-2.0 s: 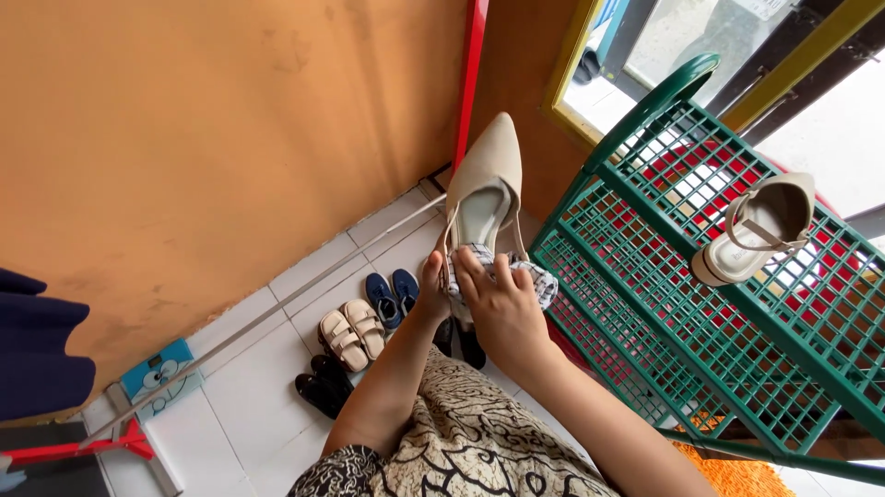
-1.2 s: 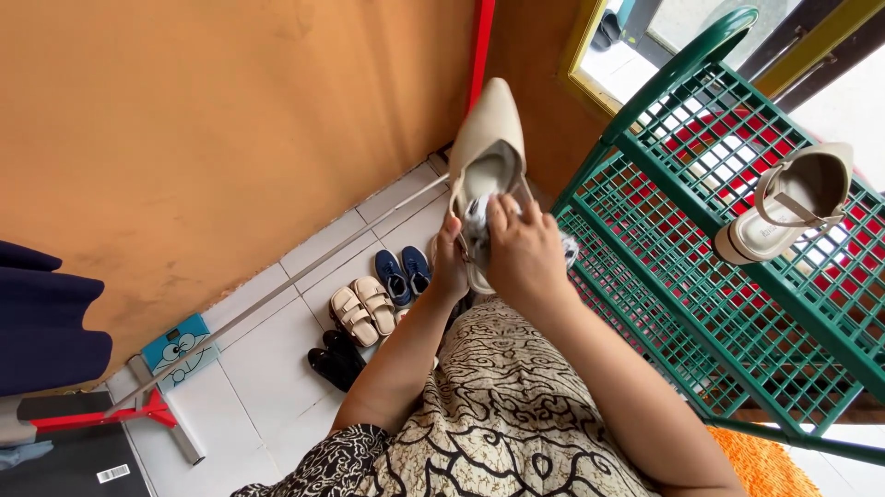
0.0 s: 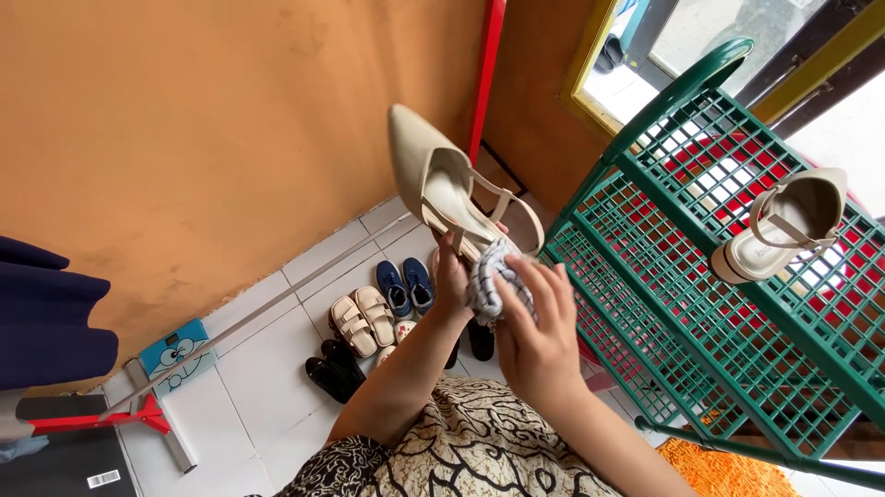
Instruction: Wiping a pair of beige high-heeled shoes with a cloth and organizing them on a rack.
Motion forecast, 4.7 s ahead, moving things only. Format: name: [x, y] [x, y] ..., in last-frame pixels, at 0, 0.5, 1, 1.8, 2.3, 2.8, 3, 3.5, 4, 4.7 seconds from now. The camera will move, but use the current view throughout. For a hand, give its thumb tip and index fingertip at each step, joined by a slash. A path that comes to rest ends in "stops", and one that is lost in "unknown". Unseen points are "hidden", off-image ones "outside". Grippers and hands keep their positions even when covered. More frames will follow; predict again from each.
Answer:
beige pointed slingback shoe: [445, 191] [435, 188] [425, 185] [523, 218] [523, 206] [546, 199] [571, 211] [599, 255] [622, 257] [622, 235]
gray and white checkered cloth: [495, 280] [501, 259] [532, 281] [592, 206] [559, 258] [599, 297] [638, 264] [697, 223] [691, 247] [656, 324]
left hand: [454, 227]/[451, 209] [442, 224]/[481, 212] [400, 219]/[462, 198] [477, 219]/[544, 251] [497, 215]/[557, 255] [498, 235]/[540, 275] [545, 223]/[585, 267] [568, 246]/[600, 291] [590, 256]/[613, 281] [584, 224]/[611, 238]
right hand: [506, 306]/[493, 275] [494, 287]/[470, 260] [532, 304]/[509, 285] [599, 220]/[603, 178] [570, 268]/[557, 242] [613, 279]/[596, 251] [646, 268]/[658, 244] [698, 230]/[708, 198] [688, 258]/[699, 228] [664, 324]/[653, 302]

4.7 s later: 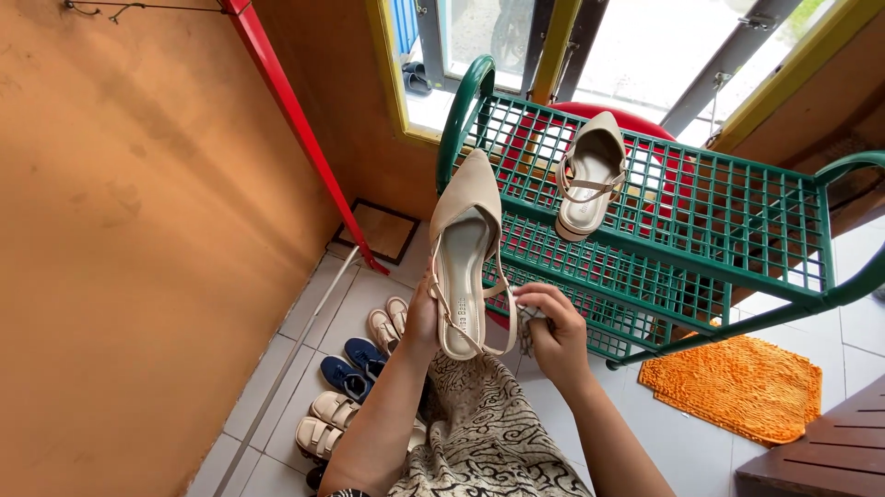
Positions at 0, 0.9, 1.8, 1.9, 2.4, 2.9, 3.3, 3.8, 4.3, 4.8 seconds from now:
beige pointed slingback shoe: [465, 253] [514, 233] [534, 168] [533, 159] [527, 149] [531, 130] [536, 134] stops
gray and white checkered cloth: [526, 320] [542, 314] [553, 258] [549, 251] [532, 230] [525, 217] [524, 215] [521, 213] [523, 215] [532, 228]
left hand: [429, 261]/[458, 260] [473, 235]/[484, 226] [527, 273]/[492, 193] [522, 266]/[488, 191] [515, 229]/[488, 171] [515, 200]/[494, 153] [520, 192]/[503, 148] [525, 189]/[513, 148] stops
right hand: [533, 315]/[512, 304] [507, 327]/[537, 275] [525, 261]/[544, 220] [523, 254]/[542, 213] [508, 232]/[527, 192] [507, 205]/[526, 167] [512, 198]/[530, 163] [522, 192]/[534, 157] [519, 194]/[545, 159] [525, 229]/[557, 191]

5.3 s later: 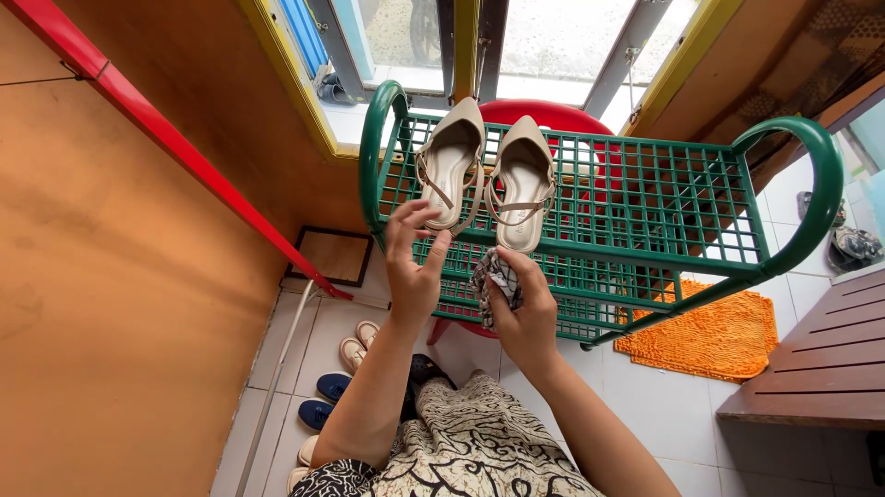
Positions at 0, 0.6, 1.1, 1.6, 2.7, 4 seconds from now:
beige pointed slingback shoe: [523, 184] [523, 184] [523, 180] [536, 167] [380, 220] [377, 251]
gray and white checkered cloth: [496, 282] [545, 280] [543, 276] [544, 274] [450, 331] [362, 268]
left hand: [447, 232]/[442, 212] [514, 269]/[494, 232] [528, 260]/[510, 212] [523, 265]/[512, 226] [334, 283]/[348, 257] [361, 276]/[372, 254]
right hand: [490, 279]/[499, 250] [538, 260]/[564, 234] [523, 258]/[546, 211] [522, 266]/[545, 221] [421, 351]/[434, 300] [372, 309]/[340, 274]

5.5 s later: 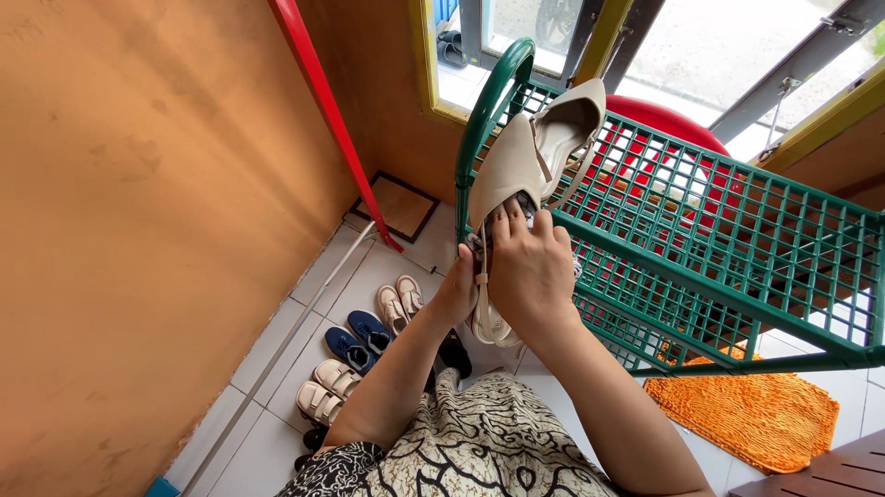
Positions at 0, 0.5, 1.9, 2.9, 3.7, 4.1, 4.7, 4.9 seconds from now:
beige pointed slingback shoe: [503, 214] [503, 226] [489, 206] [466, 200] [467, 195] [440, 187] [483, 212] [492, 229]
gray and white checkered cloth: [512, 218] [503, 232] [500, 248] [503, 265] [495, 261] [488, 292] [564, 207] [520, 170]
left hand: [463, 245]/[512, 236] [473, 261]/[496, 229] [446, 233]/[466, 220] [448, 207]/[522, 233] [441, 213]/[503, 229] [450, 224]/[441, 201] [467, 236]/[489, 214] [490, 252]/[496, 233]
right hand: [499, 245]/[499, 205] [498, 269]/[516, 221] [499, 284]/[476, 254] [507, 298]/[486, 265] [500, 284]/[467, 259] [496, 317]/[464, 308] [582, 232]/[578, 188] [534, 207]/[517, 169]

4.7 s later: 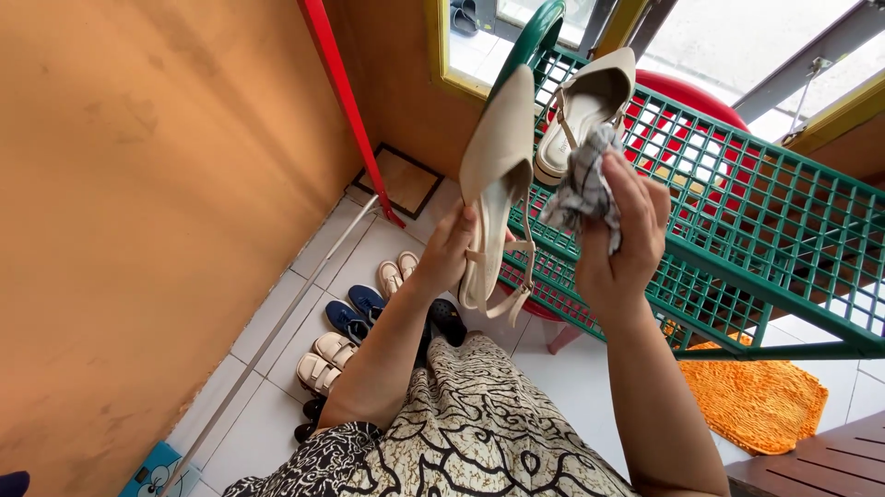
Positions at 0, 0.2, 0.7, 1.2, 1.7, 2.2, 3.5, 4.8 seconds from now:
beige pointed slingback shoe: [494, 191] [501, 208] [492, 223] [507, 218] [519, 229] [523, 234] [522, 229] [535, 240]
gray and white checkered cloth: [582, 186] [539, 145] [521, 157] [502, 195] [570, 145] [575, 165] [570, 207] [592, 202]
left hand: [476, 214]/[498, 193] [499, 233]/[505, 213] [490, 235]/[497, 216] [490, 237]/[497, 237] [499, 246]/[510, 222] [514, 248]/[528, 227] [505, 232]/[535, 227] [528, 228]/[555, 245]
right hand: [599, 214]/[600, 166] [550, 186]/[537, 143] [526, 185]/[492, 170] [509, 225]/[477, 226] [585, 175]/[546, 157] [585, 197]/[543, 190] [586, 233]/[563, 210] [616, 232]/[599, 190]

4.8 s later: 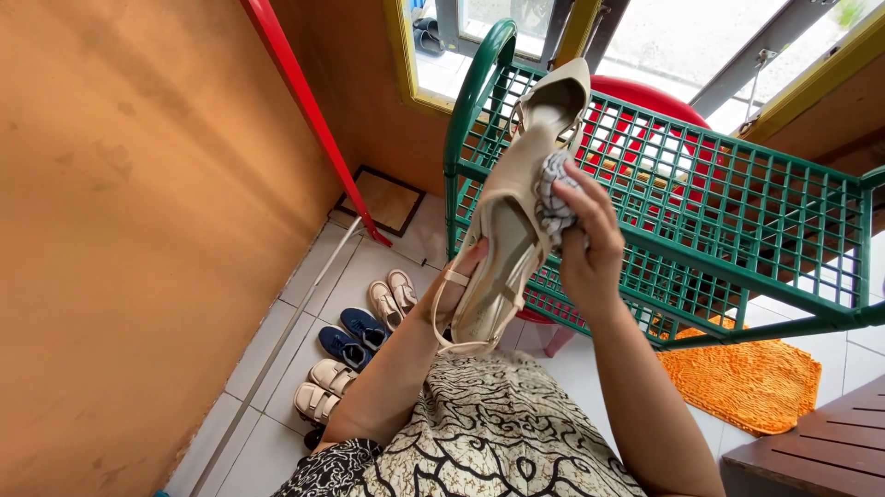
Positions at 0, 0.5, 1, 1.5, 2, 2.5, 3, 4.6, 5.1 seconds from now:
beige pointed slingback shoe: [507, 237] [482, 205] [499, 207] [502, 206] [489, 210] [495, 205] [484, 200] [431, 174] [447, 182]
gray and white checkered cloth: [556, 195] [522, 225] [541, 221] [516, 207] [497, 210] [504, 201] [487, 217] [480, 277] [479, 260]
left hand: [498, 226]/[529, 240] [481, 210]/[512, 204] [474, 237]/[488, 214] [481, 226]/[489, 208] [474, 228]/[481, 214] [474, 208]/[488, 201] [465, 228]/[475, 207] [409, 207]/[405, 192] [438, 221]/[427, 193]
right hand: [583, 222]/[559, 183] [538, 257]/[522, 224] [540, 238]/[545, 200] [501, 223]/[489, 196] [495, 234]/[491, 206] [496, 233]/[487, 204] [489, 243]/[478, 215] [494, 296]/[463, 279] [494, 284]/[464, 266]

